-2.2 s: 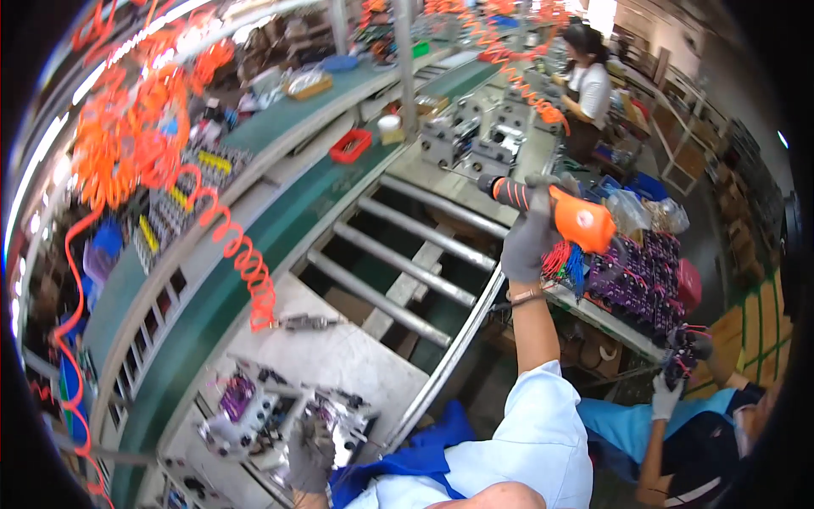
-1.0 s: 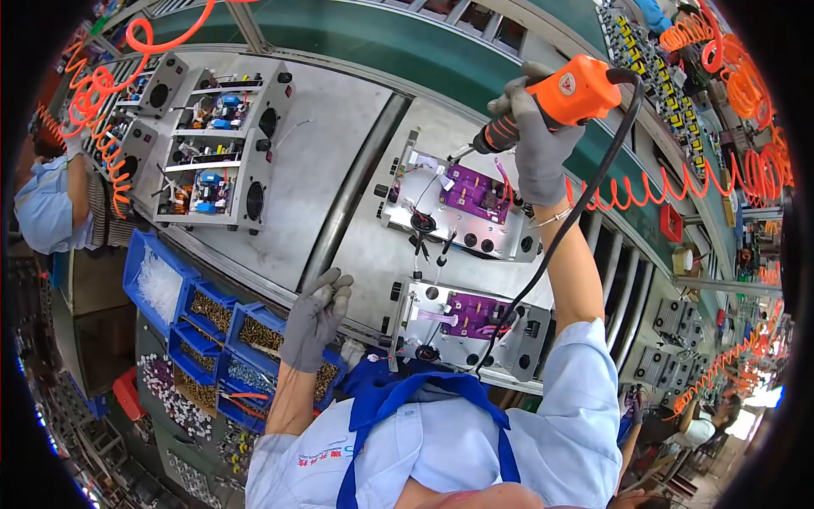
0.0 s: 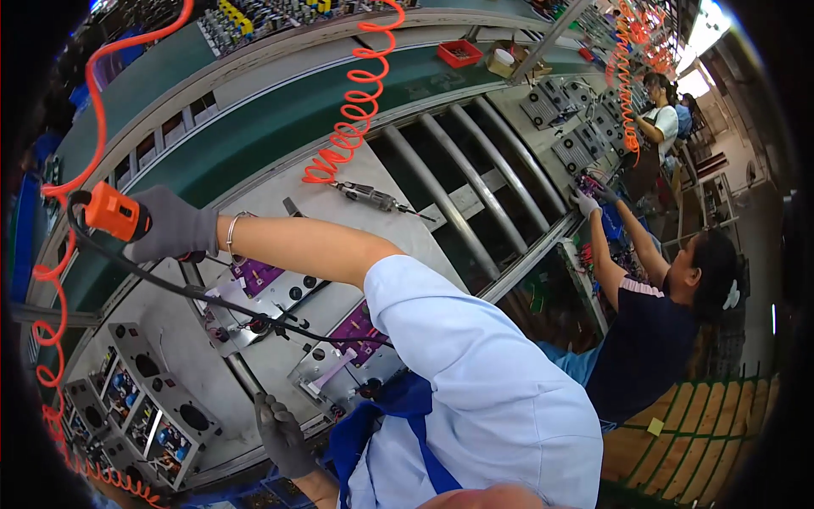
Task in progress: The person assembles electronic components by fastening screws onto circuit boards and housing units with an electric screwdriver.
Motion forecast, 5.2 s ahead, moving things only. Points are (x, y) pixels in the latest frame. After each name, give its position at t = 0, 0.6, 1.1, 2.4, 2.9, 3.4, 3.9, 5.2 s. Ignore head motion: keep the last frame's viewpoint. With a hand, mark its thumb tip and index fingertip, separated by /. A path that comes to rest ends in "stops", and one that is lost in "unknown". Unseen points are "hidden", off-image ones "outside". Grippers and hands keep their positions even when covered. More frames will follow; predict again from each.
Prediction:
orange electric screwdriver: (125, 219) (149, 229) (562, 268) (589, 326) (617, 370) (645, 172) (599, 99) (503, 206)
left hand: (258, 409)/(261, 395) (256, 413)/(255, 398) (299, 384)/(308, 379) (334, 326)/(347, 336) (374, 273)/(393, 278) (345, 300)/(374, 301) (334, 350)/(354, 343) (322, 353)/(342, 341)
right hand: (135, 254)/(140, 231) (147, 309)/(116, 262) (561, 312)/(533, 259) (577, 342)/(584, 304) (608, 392)/(613, 368) (641, 150)/(646, 138) (589, 72)/(600, 66) (477, 201)/(470, 151)

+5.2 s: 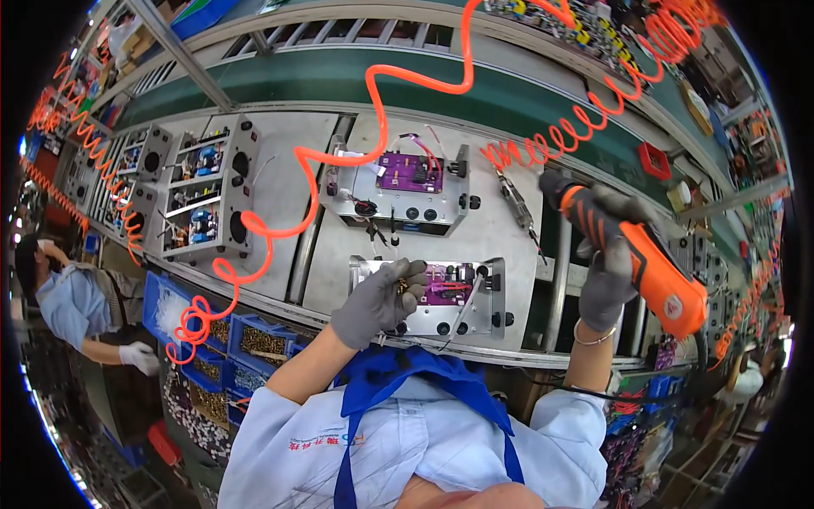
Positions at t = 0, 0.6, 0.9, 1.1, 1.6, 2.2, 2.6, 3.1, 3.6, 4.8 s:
orange electric screwdriver: (626, 251) (554, 126) (530, 103) (522, 101) (502, 79) (447, 56) (482, 46) (620, 278) (613, 320) (500, 159)
left hand: (400, 261)/(421, 268) (435, 170)/(448, 164) (427, 180)/(426, 166) (423, 187)/(422, 173) (425, 177)/(427, 164) (400, 196)/(406, 212) (374, 229)/(385, 219) (349, 242)/(365, 244) (343, 252)/(360, 260) (370, 283)/(388, 277)
right hand: (613, 230)/(630, 196) (509, 117)/(518, 92) (500, 99)/(505, 79) (487, 99)/(492, 86) (462, 94)/(462, 77) (435, 79)/(442, 74) (447, 67)/(456, 58) (586, 302)/(586, 228) (572, 340)/(584, 264) (460, 152)/(479, 115)

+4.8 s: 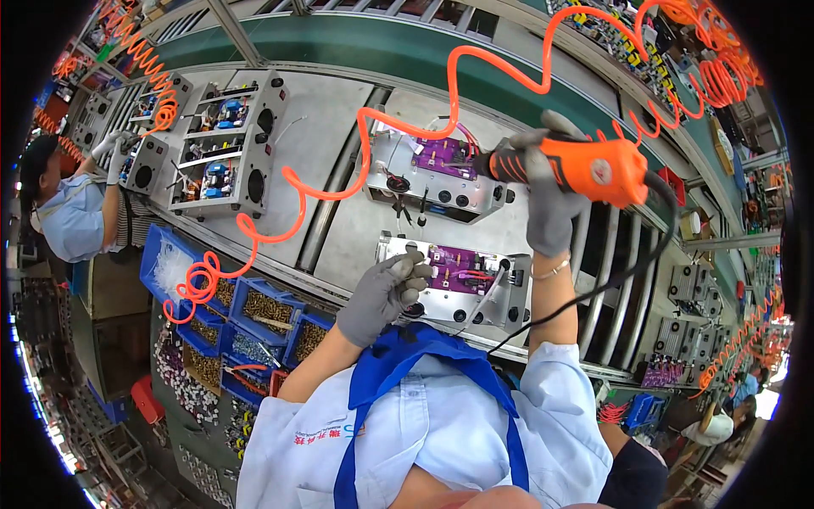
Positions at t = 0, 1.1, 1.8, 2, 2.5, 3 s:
orange electric screwdriver: (566, 167) (641, 289) (611, 166) (639, 224) (633, 352) (643, 386)
left hand: (402, 263)/(419, 258) (421, 287)/(432, 294) (434, 247)/(442, 257) (431, 272)/(441, 269) (434, 322)/(446, 321) (452, 341)/(464, 345)
right hand: (530, 151)/(553, 120) (629, 299)/(651, 255) (592, 140)/(613, 119) (647, 226)/(656, 187) (653, 369)/(675, 310) (657, 395)/(673, 352)

